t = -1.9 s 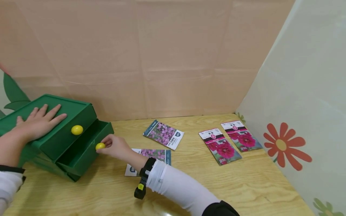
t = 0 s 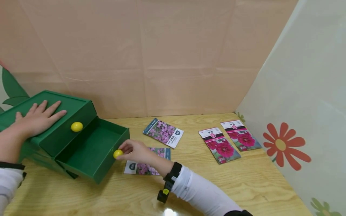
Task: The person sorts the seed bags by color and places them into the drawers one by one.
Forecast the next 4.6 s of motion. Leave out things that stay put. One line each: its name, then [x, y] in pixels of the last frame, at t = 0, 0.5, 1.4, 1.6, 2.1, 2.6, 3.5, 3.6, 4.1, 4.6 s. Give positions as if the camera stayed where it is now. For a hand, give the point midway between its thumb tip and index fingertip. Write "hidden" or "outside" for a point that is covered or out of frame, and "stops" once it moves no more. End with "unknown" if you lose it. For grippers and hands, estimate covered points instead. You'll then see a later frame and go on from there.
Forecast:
purple flower seed packet: [148, 163] [148, 163] [146, 161] [147, 162] [155, 156] [164, 140] [160, 141] [160, 143] [156, 150] [158, 151]
right hand: [128, 155] [148, 152] [158, 159] [159, 160] [166, 147] [177, 134] [180, 134] [180, 134] [174, 137] [173, 140]

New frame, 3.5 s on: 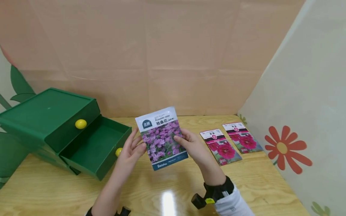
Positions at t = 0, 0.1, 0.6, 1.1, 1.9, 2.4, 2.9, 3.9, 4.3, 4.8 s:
purple flower seed packet: [162, 139] [161, 139] [156, 145] [156, 147] [151, 148] [132, 142] [109, 139] [101, 137] [97, 139] [97, 140]
left hand: [150, 134] [152, 136] [155, 139] [154, 141] [150, 141] [128, 135] [107, 138] [98, 141] [93, 144] [86, 141]
right hand: [182, 134] [181, 134] [175, 137] [174, 140] [171, 141] [176, 133] [177, 124] [173, 129] [175, 131] [176, 131]

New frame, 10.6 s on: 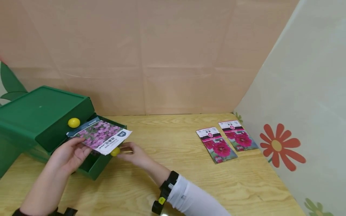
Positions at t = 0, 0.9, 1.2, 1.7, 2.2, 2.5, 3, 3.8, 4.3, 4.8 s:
green drawer with yellow knob: [97, 162] [97, 157] [97, 157] [98, 157] [95, 155] [93, 155] [92, 155] [90, 155] [85, 152] [79, 149]
purple flower seed packet: [99, 136] [96, 136] [95, 136] [96, 137] [91, 137] [91, 137] [91, 137] [91, 137] [91, 137] hidden
right hand: [128, 151] [123, 150] [123, 150] [123, 150] [123, 150] [123, 150] [123, 150] [120, 147] [109, 142] [99, 140]

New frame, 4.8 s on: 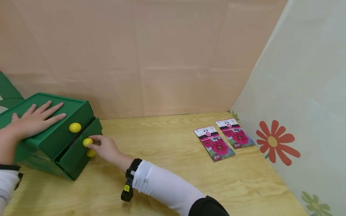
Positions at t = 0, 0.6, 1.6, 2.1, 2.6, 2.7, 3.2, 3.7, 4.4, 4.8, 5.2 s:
green drawer with yellow knob: [78, 151] [75, 149] [72, 156] stops
green drawer with yellow knob: [67, 130] [67, 130] [67, 128] [69, 129] [74, 130] [77, 131] [82, 133] [87, 135] stops
right hand: [97, 142] [93, 141] [84, 128] [86, 128] [97, 130] [100, 130] [115, 133] [123, 136] [125, 138] [129, 137] [167, 131]

